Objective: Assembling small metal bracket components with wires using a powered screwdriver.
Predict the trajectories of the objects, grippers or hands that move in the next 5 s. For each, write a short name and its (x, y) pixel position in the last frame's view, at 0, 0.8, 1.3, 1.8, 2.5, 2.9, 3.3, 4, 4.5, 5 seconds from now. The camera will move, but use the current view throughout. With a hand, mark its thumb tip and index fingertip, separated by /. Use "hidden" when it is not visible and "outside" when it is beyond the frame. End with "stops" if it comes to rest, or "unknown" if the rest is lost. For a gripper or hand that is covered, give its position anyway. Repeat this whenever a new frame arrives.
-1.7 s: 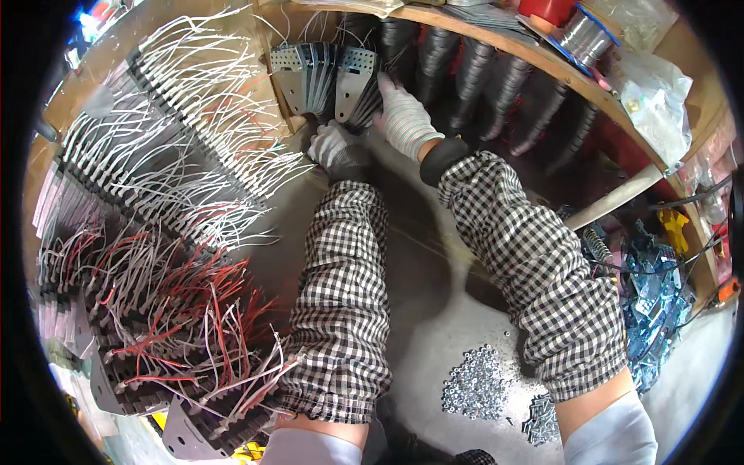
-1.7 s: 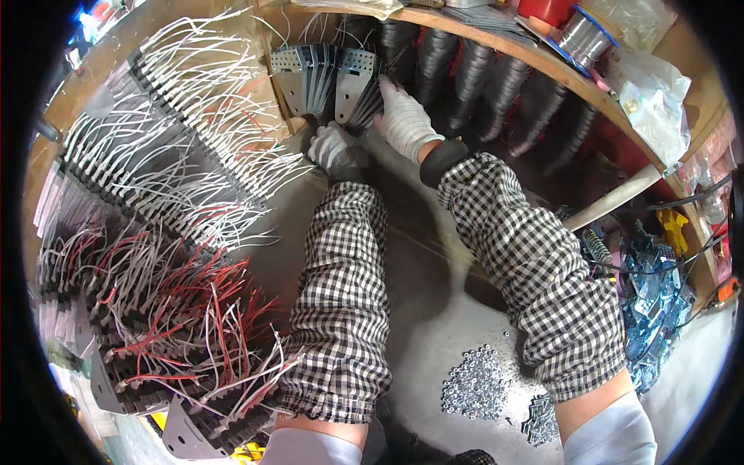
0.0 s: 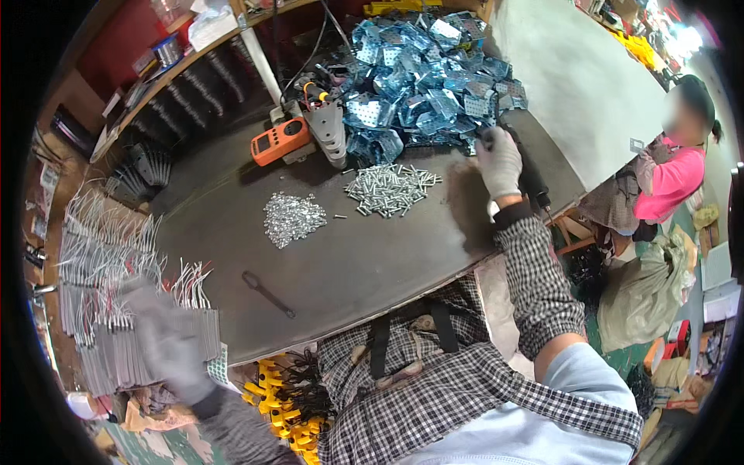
grey metal plate with two white wires: hidden (354, 303) (327, 288) (337, 271) (343, 262) (360, 259) (382, 266) (485, 183) (411, 225) (387, 235)
blue perforated metal bracket: (486, 139) (355, 276) (310, 257) (308, 235) (319, 229) (340, 221) (348, 217) (477, 154) (404, 199) (368, 206)
blue perforated metal bracket: hidden hidden hidden hidden hidden hidden hidden hidden (380, 207) (358, 219)
left hand: (150, 323)/(139, 285) (352, 287)/(363, 270) (317, 266)/(323, 253) (314, 247)/(331, 238) (319, 241)/(335, 233) (342, 240)/(354, 233) (363, 241)/(371, 230) (336, 126)/(337, 118) (378, 209)/(371, 196) (340, 226)/(338, 224)
right hand: (477, 145)/(485, 137) (360, 209)/(349, 204) (355, 220)/(356, 217) (344, 215)/(342, 208) (354, 229)/(344, 219) (354, 212)/(348, 201) (361, 232)/(348, 223) (482, 200)/(487, 157) (410, 242)/(399, 192) (387, 254)/(378, 200)

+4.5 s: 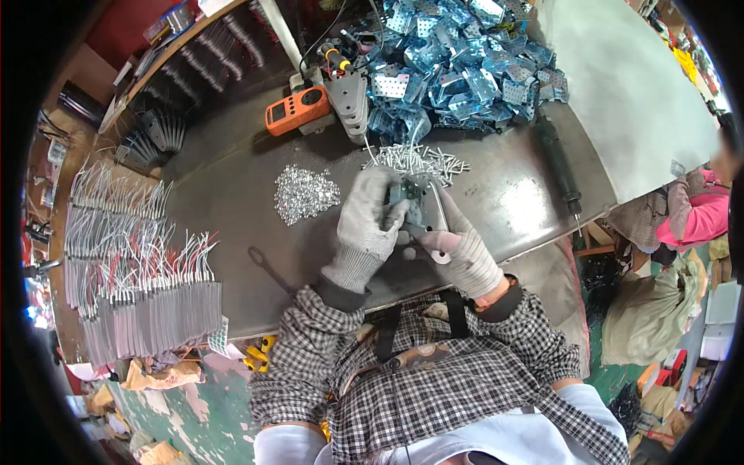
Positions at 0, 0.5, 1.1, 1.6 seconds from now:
grey metal plate with two white wires: (435, 219) (407, 229) (388, 233) (385, 232)
blue perforated metal bracket: (430, 189) (390, 194) (382, 208) (377, 206)
blue perforated metal bracket: (403, 195) (377, 206) (370, 210) (371, 209)
left hand: (401, 196)/(395, 182) (358, 209)/(356, 206) (368, 202)/(368, 197) (342, 198)/(342, 199)
right hand: (431, 239)/(426, 180) (404, 252)/(401, 187) (397, 256)/(394, 200) (397, 262)/(389, 206)

